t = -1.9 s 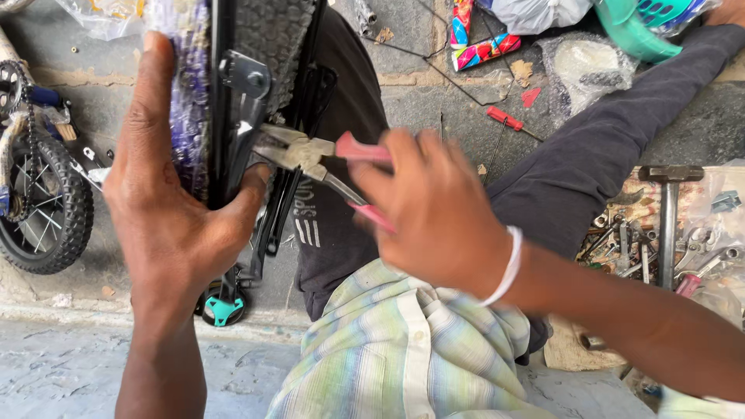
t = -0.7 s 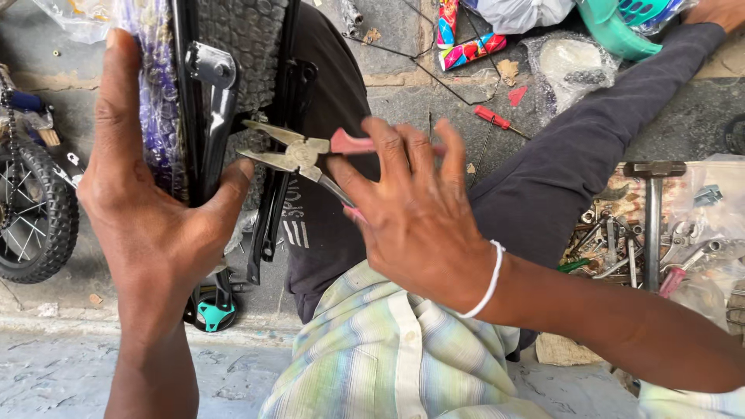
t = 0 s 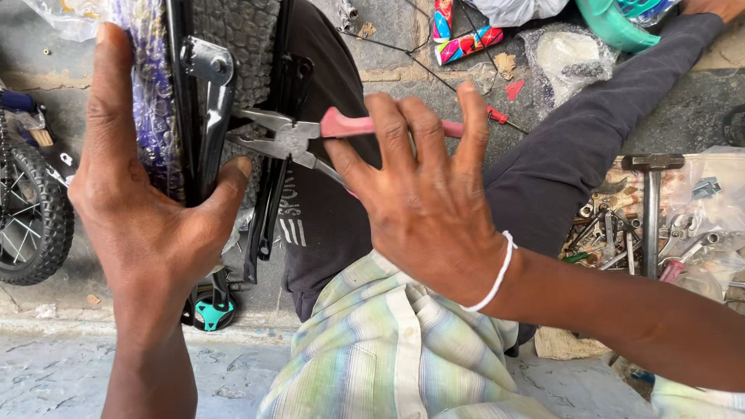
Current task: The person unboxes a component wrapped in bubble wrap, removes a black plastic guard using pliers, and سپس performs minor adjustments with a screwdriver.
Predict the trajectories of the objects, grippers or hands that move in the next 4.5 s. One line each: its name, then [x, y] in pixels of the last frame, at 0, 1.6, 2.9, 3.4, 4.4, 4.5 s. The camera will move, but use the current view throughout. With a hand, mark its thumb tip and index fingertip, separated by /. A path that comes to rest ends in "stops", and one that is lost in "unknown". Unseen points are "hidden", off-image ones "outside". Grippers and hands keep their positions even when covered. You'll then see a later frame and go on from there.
pink-handled pliers: [320, 145] [306, 183] [322, 143] [319, 167] [308, 151] [304, 152]
left hand: [230, 162]/[111, 58] [216, 169]/[99, 69] [230, 161]/[116, 68] [220, 167]/[109, 70] [225, 170]/[113, 75] [225, 172]/[113, 77]
right hand: [357, 191]/[337, 142] [338, 235]/[344, 251] [379, 162]/[342, 121] [350, 239]/[327, 212] [372, 169]/[325, 128] [373, 164]/[326, 126]

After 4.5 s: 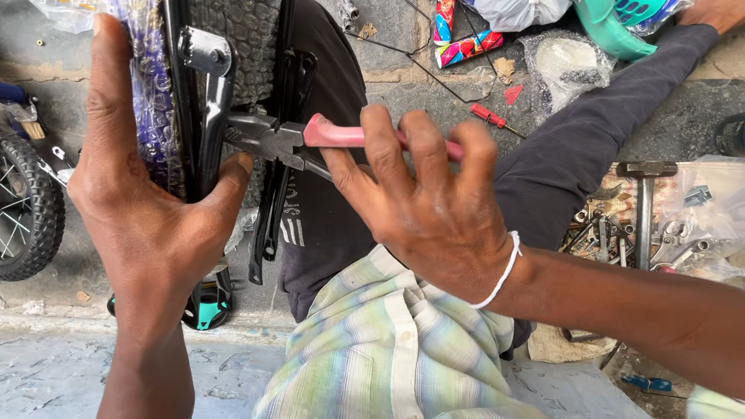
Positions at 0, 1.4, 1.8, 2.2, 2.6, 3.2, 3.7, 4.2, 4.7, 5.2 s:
bubble-wrapped purple bicycle seat with black metal frame: [209, 91] [243, 94] [220, 92] [232, 89] [205, 98] [376, 45] [412, 43] [397, 54] [393, 50] [421, 103]
pink-handled pliers: [309, 147] [311, 213] [317, 153] [322, 192] [312, 223] [541, 65] [519, 65] [531, 87] [479, 124] [511, 162]
left hand: [226, 165]/[114, 64] [223, 160]/[144, 66] [238, 165]/[128, 68] [227, 169]/[141, 88] [190, 184]/[85, 88] [382, 158]/[350, 112] [391, 75]/[381, 46] [392, 89]/[359, 64] [384, 90]/[367, 64] [433, 135]/[397, 95]
right hand: [378, 160]/[331, 120] [310, 297]/[306, 289] [374, 183]/[385, 151] [367, 252]/[375, 238] [333, 337]/[290, 310] [502, 129]/[517, 61] [485, 94]/[487, 54] [500, 122]/[506, 92] [468, 179]/[467, 160] [501, 206]/[512, 164]

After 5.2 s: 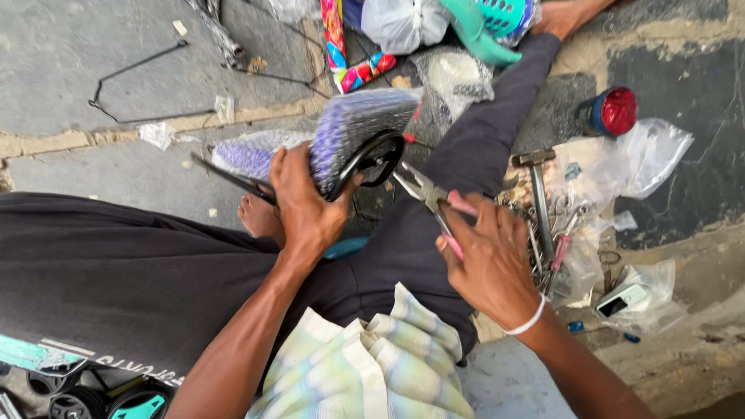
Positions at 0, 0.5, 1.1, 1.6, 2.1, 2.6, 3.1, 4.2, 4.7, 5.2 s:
bubble-wrapped purple bicycle seat with black metal frame: [335, 149] [339, 157] [339, 162] stops
pink-handled pliers: [438, 205] [423, 218] [426, 213] [438, 206] [426, 214] [428, 217] [440, 207] [425, 222] [433, 221] [437, 206]
left hand: [353, 179]/[308, 143] [372, 191]/[329, 153] [372, 190]/[333, 153] [372, 188]/[335, 153] [369, 192]/[335, 153] [375, 191]/[338, 157] [375, 190]/[340, 154] stops
right hand: [437, 246]/[439, 206] [421, 269]/[405, 242] [427, 250]/[422, 224] [449, 234]/[453, 203] [432, 262]/[417, 246] [422, 250]/[416, 231] [445, 233]/[449, 201] [423, 255]/[411, 242] [433, 244]/[429, 226] [444, 233]/[445, 203]

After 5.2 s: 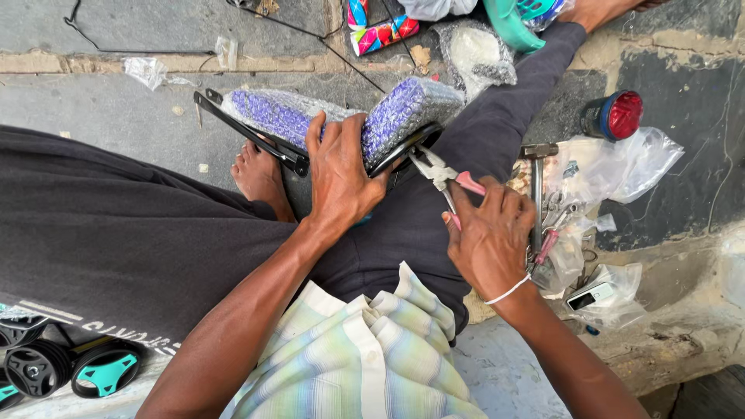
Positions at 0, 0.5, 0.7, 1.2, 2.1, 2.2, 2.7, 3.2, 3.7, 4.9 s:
pink-handled pliers: [449, 186] [439, 196] [449, 191] [439, 195] [447, 189] [437, 199] [446, 196] [446, 195] [441, 201] [447, 195]
right hand: [452, 215]/[458, 184] [437, 235]/[438, 213] [447, 224]/[453, 190] [449, 231]/[459, 213] [451, 220]/[454, 189] [437, 235]/[437, 213] [434, 232]/[448, 203] [436, 228]/[440, 212] [430, 233]/[446, 218] [442, 226]/[450, 196]

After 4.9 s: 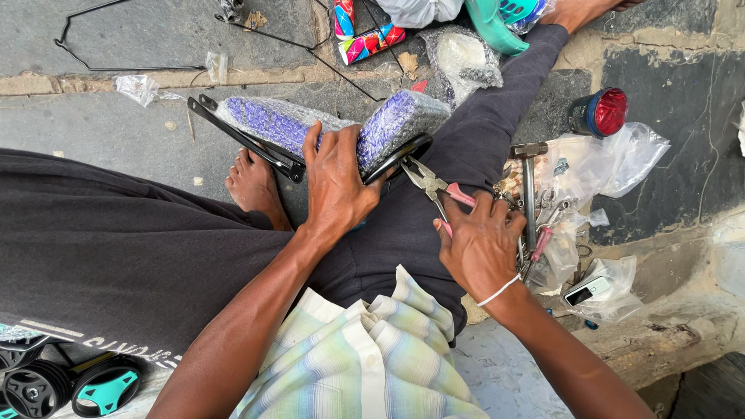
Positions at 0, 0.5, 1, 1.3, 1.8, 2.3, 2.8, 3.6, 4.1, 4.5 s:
bubble-wrapped purple bicycle seat with black metal frame: [349, 134] [347, 136] [343, 133] [347, 134] [349, 131] [381, 51] outside [400, 11] [409, 3] [411, 4]
pink-handled pliers: [442, 196] [434, 201] [418, 206] [432, 197] [430, 202] [492, 150] [494, 62] [482, 67] [491, 62] [480, 68]
left hand: [390, 170]/[362, 128] [387, 174]/[361, 130] [385, 170]/[356, 127] [388, 169]/[359, 128] [391, 174]/[366, 128] [374, 112]/[327, 67] [381, 49]/[320, 7] [374, 42]/[381, 18] [411, 86]/outside [407, 62]/[372, 15]
right hand: [439, 227]/[446, 196] [439, 244]/[447, 223] [410, 243]/[413, 221] [423, 230]/[435, 201] [431, 244]/[425, 222] [445, 175]/[455, 141] [443, 86]/[461, 55] [431, 94]/[438, 96] [451, 80]/[449, 100] [439, 84]/[442, 90]

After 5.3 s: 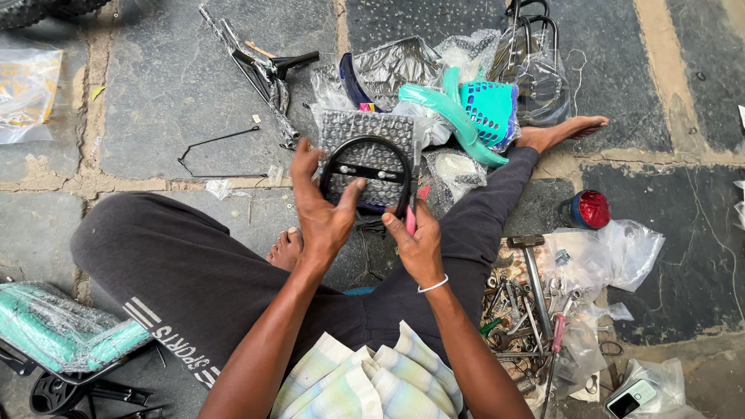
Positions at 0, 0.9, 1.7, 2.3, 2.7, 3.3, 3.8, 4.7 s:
bubble-wrapped purple bicycle seat with black metal frame: [367, 165] [366, 185] [368, 213] [364, 179] [354, 175] [336, 175] [347, 195] [351, 213]
pink-handled pliers: [413, 198] [363, 313] [371, 265] [428, 243] [430, 241] [424, 257] [404, 250] [405, 253]
left hand: [361, 179]/[341, 158] [382, 222]/[351, 184] [377, 242]/[357, 211] [364, 213]/[328, 183] [354, 206]/[329, 185] [326, 205]/[313, 174] [362, 223]/[332, 201] [366, 234]/[342, 207]
right hand: [385, 214]/[392, 210] [346, 349]/[346, 331] [380, 258]/[374, 252] [435, 296]/[423, 279] [423, 275]/[414, 260] [418, 307]/[418, 297] [400, 290]/[399, 261] [411, 279]/[408, 249]

